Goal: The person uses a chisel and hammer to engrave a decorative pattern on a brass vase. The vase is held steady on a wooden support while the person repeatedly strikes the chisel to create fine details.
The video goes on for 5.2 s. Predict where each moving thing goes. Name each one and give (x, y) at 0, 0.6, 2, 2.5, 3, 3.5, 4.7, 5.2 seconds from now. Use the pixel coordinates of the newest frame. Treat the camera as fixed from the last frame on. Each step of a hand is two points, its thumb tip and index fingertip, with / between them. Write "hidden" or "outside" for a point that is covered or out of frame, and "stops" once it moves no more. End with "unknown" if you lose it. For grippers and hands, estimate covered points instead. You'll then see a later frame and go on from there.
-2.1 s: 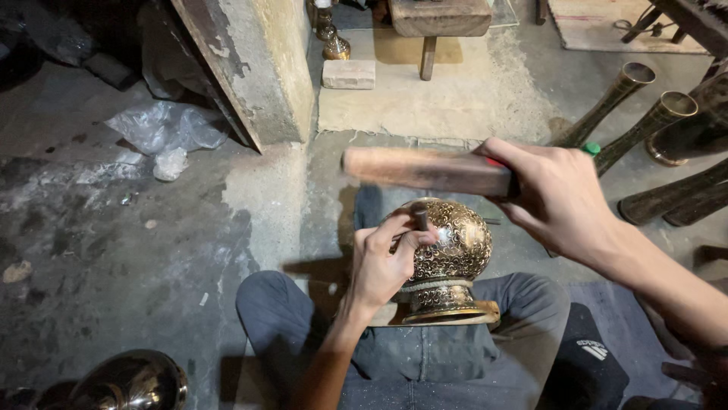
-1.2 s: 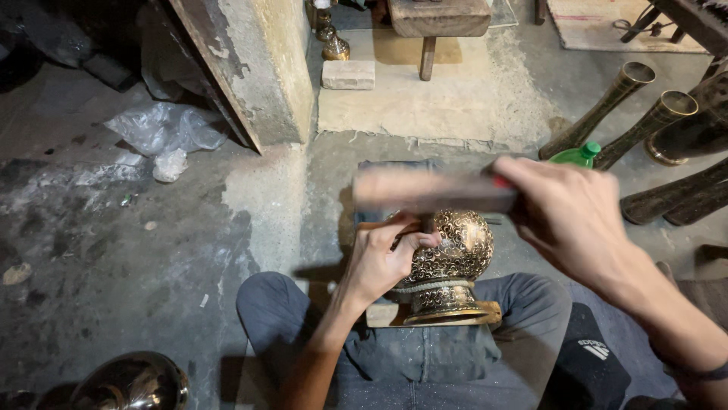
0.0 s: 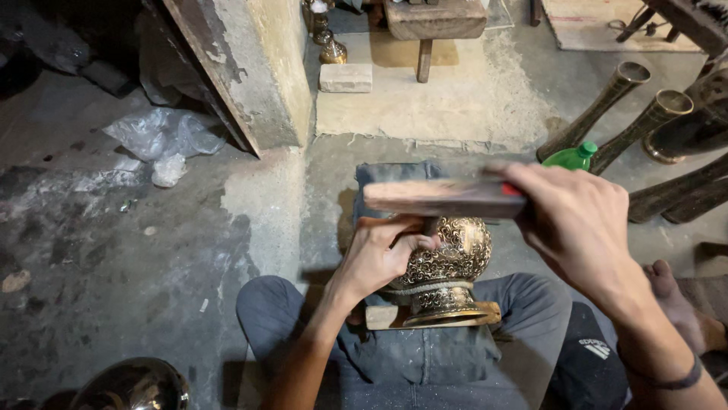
wooden mallet stick: (445, 198) (452, 201) (574, 161) (467, 204) (555, 155) (536, 129) (477, 164) (497, 153)
small metal chisel: (431, 228) (434, 229) (438, 228) (438, 231) (434, 211) (440, 215) stops
left hand: (418, 226)/(431, 225) (419, 229)/(434, 227) (428, 243)/(441, 222) (422, 228)/(437, 230) (429, 227)/(438, 205) (428, 226)/(442, 212) stops
right hand: (519, 206)/(494, 172) (526, 219)/(502, 181) (525, 201)/(553, 162) (534, 215)/(508, 179) (509, 215)/(517, 205) (558, 183)/(579, 123) (534, 223)/(513, 149) (508, 209)/(515, 136)

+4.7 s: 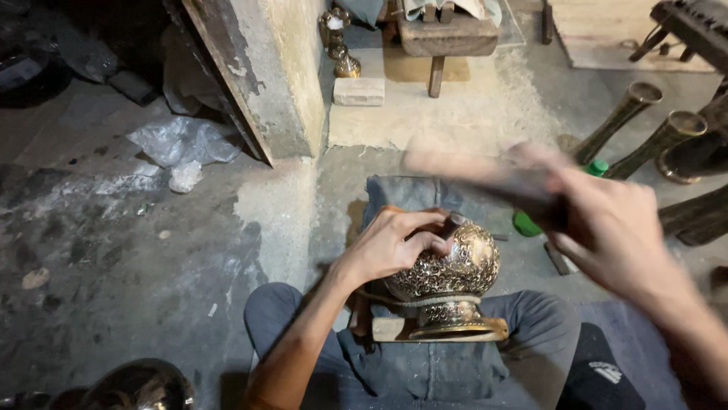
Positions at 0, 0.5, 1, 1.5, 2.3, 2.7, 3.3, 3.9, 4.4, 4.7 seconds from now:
wooden mallet stick: (487, 179) (506, 169) (519, 173) (547, 171) (582, 107) (457, 198) (506, 165) (456, 192) (431, 185) (417, 188)
small metal chisel: (450, 228) (450, 230) (450, 231) (443, 215) (443, 218) (442, 226) (447, 221) (427, 221) (421, 217) (419, 217)
left hand: (434, 238)/(450, 225) (431, 237)/(449, 222) (426, 238)/(445, 224) (434, 229)/(450, 206) (437, 228)/(451, 214) (440, 233)/(447, 233) (431, 231)/(445, 227) (425, 222)/(435, 217) (420, 227)/(430, 222) (418, 228)/(428, 224)
right hand: (543, 240)/(523, 166) (517, 224)/(524, 153) (536, 233)/(531, 167) (539, 198)/(535, 173) (500, 158)/(508, 139) (513, 214)/(487, 172) (534, 203)/(506, 171) (515, 208)/(495, 166) (500, 179)/(466, 158) (478, 184)/(453, 155)

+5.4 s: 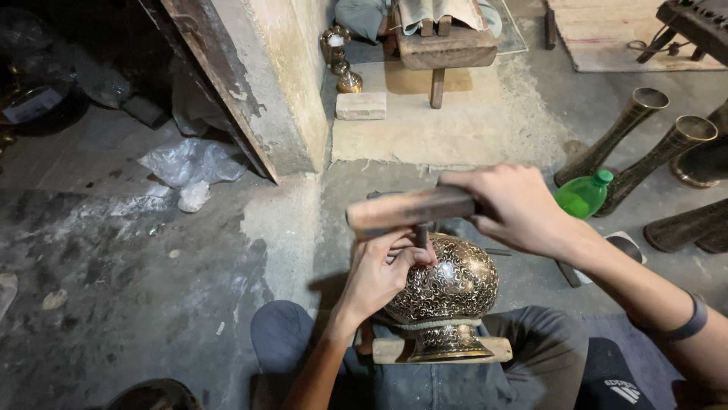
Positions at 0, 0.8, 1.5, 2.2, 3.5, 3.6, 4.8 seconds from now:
wooden mallet stick: (412, 210) (558, 276) (550, 217) (490, 163) (568, 287) (573, 322) (433, 206)
small metal chisel: (422, 237) (389, 229) (438, 244) (437, 245) (420, 244) (429, 242) (436, 238)
left hand: (417, 244)/(427, 240) (400, 239)/(400, 231) (431, 257)/(440, 250) (427, 257)/(439, 247) (432, 257)/(431, 253) (436, 259)/(437, 248) (429, 248)/(443, 245)
right hand: (480, 214)/(439, 177) (540, 296)/(553, 276) (545, 246)/(559, 222) (502, 211)/(502, 160) (541, 288)/(563, 271) (537, 308)/(549, 308) (508, 214)/(488, 185)

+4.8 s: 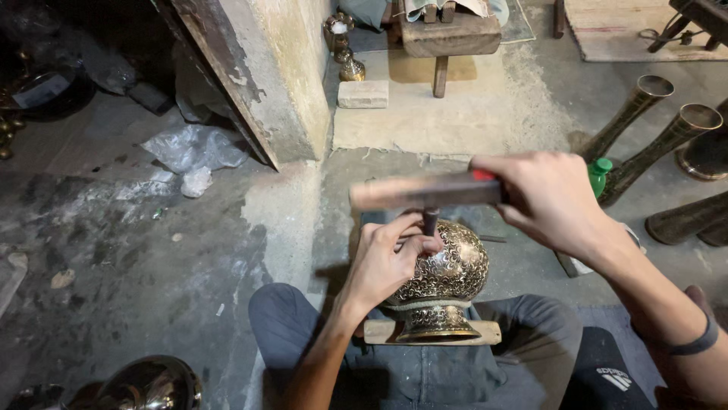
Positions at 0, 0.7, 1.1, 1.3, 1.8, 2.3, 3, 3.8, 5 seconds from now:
wooden mallet stick: (428, 191) (447, 197) (465, 197) (482, 189) (445, 201) (473, 186) (501, 151) (508, 121) (437, 171)
small metal chisel: (430, 223) (436, 226) (439, 226) (439, 228) (440, 232) (446, 229) (427, 231) (428, 228) (422, 229)
right hand: (502, 200)/(483, 170) (511, 218)/(498, 174) (521, 230)/(511, 184) (516, 229)/(514, 196) (505, 221)/(502, 196) (514, 225)/(509, 179) (487, 199)/(474, 182) (498, 199)/(491, 168) (498, 207)/(477, 169)

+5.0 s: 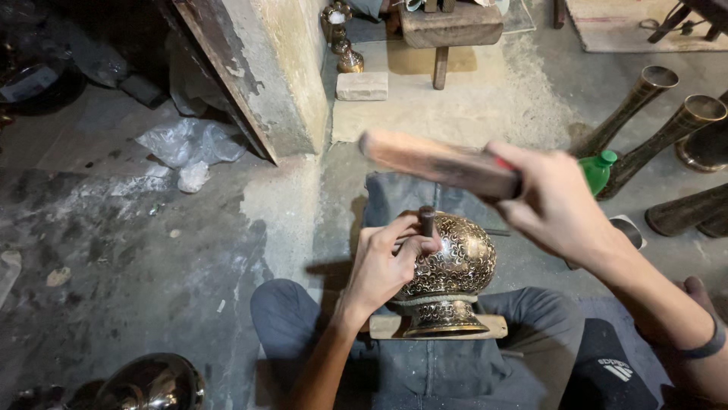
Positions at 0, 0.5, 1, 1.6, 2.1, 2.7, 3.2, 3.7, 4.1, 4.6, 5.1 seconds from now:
wooden mallet stick: (441, 164) (435, 178) (427, 189) (446, 186) (380, 196) (391, 217) (383, 214) (401, 217) (405, 218) (400, 204) (388, 206)
small metal chisel: (427, 223) (425, 225) (428, 224) (416, 238) (414, 241) (415, 241) (415, 240) (419, 240) (421, 240) (411, 239) (414, 242)
left hand: (421, 235)/(432, 228) (426, 235)/(434, 229) (426, 236)/(437, 234) (425, 246)/(425, 239) (424, 246)/(422, 244) (421, 245)/(423, 245) (424, 242)/(424, 243) (425, 242)/(429, 241) (426, 242)/(428, 241) (420, 245)/(420, 242) (423, 245)/(422, 244)
right hand: (503, 200)/(483, 162) (506, 190)/(484, 171) (505, 186)/(487, 173) (495, 203)/(485, 170) (476, 192)/(450, 172) (485, 196)/(449, 168) (472, 196)/(443, 173) (479, 196)/(454, 169) (493, 213)/(460, 184) (490, 202)/(462, 175) (488, 196)/(449, 166)

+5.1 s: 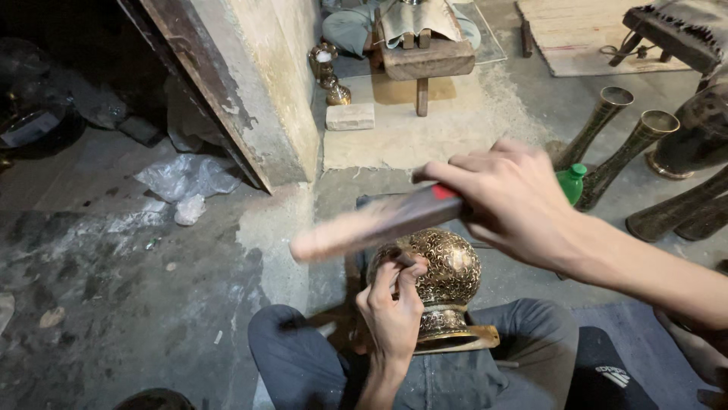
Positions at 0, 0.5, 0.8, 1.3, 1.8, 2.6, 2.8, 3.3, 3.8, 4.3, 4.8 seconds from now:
wooden mallet stick: (378, 224) (383, 220) (402, 241) (384, 229) (377, 231) (390, 250) (396, 255) (398, 249) (405, 246) (427, 248) (538, 268)
small metal chisel: (405, 259) (404, 261) (407, 262) (404, 261) (403, 264) (410, 266) (414, 268) (413, 269) (415, 268) (416, 271) (354, 259)
left hand: (414, 261)/(413, 260) (415, 264)/(414, 262) (415, 263)/(413, 263) (414, 264)/(413, 262) (412, 265)/(410, 264) (414, 268)/(418, 264) (416, 267)/(418, 261) (418, 267)/(420, 261) (413, 267)/(421, 260) (409, 272)/(420, 254) (367, 260)/(370, 258)
right hand: (470, 211)/(432, 185) (476, 205)/(439, 184) (480, 203)/(450, 191) (468, 216)/(438, 186) (462, 219)/(424, 186) (466, 233)/(440, 205) (468, 234)/(444, 208) (470, 233)/(439, 201) (473, 231)/(444, 200) (503, 247)/(473, 208) (502, 294)/(518, 262)

